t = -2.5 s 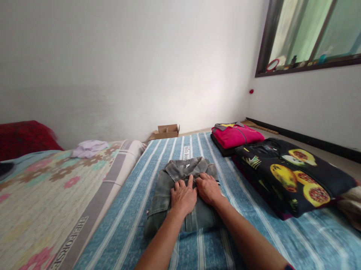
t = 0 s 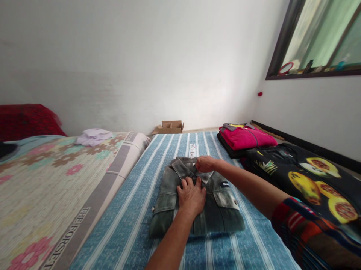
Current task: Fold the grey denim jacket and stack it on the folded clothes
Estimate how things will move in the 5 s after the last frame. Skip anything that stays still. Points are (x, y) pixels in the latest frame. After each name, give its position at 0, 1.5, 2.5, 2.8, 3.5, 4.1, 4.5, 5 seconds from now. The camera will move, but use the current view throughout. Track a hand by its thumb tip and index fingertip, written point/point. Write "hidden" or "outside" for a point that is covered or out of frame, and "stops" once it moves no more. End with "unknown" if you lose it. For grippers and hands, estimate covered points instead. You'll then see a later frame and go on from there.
right hand: (199, 172)/(200, 172) (200, 174)/(199, 175) (206, 180)/(205, 182) (214, 187)/(211, 182) (211, 216)/(214, 198) (210, 215)/(216, 199) (224, 171)/(220, 170) (215, 164)/(215, 165)

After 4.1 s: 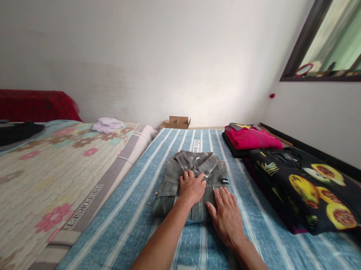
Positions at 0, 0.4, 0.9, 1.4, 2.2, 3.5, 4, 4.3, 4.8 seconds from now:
right hand: (207, 205)/(214, 191) (225, 167)/(221, 166) (217, 160)/(216, 161) (213, 160)/(215, 160) (217, 163)/(219, 168) (227, 184)/(229, 182) (225, 185)/(224, 190) (227, 185)/(225, 189) (229, 181)/(228, 185)

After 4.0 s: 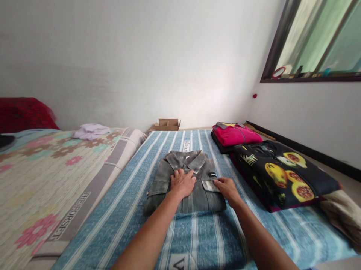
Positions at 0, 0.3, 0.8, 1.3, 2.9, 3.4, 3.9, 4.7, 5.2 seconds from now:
grey denim jacket: (186, 182) (186, 182) (186, 182) (186, 182) (186, 180) (183, 180) (189, 162) (235, 112) (234, 128)
left hand: (194, 177)/(192, 172) (195, 178)/(193, 173) (194, 175)/(190, 169) (193, 175)/(188, 171) (166, 175)/(164, 178) (168, 171)/(164, 175) unknown
right hand: (213, 180)/(213, 185) (215, 180)/(214, 184) (216, 176)/(216, 180) (217, 176)/(217, 180) (216, 177)/(215, 181) (210, 179)/(210, 180) (213, 160)/(211, 156) (253, 108)/(255, 106) (250, 130)/(252, 132)

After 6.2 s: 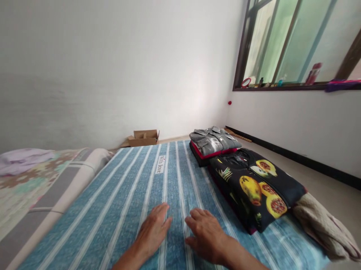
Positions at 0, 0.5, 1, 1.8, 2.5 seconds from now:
left hand: (169, 217)/(171, 207) (157, 242)/(154, 226) (155, 248)/(155, 231) stops
right hand: (187, 241)/(187, 227) (194, 241)/(193, 223) (197, 242)/(195, 229) stops

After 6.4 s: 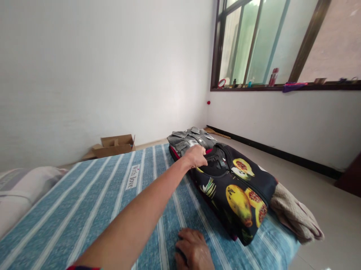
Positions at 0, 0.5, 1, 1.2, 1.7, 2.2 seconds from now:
black fruit-print jacket: (237, 187) (129, 171) (111, 234) (106, 250) outside hidden
left hand: (203, 162)/(202, 160) (2, 92)/outside unknown
right hand: (177, 257)/(174, 254) (180, 261)/(174, 261) (190, 232)/(192, 213) (188, 213)/(186, 204) (134, 176)/(137, 170) outside

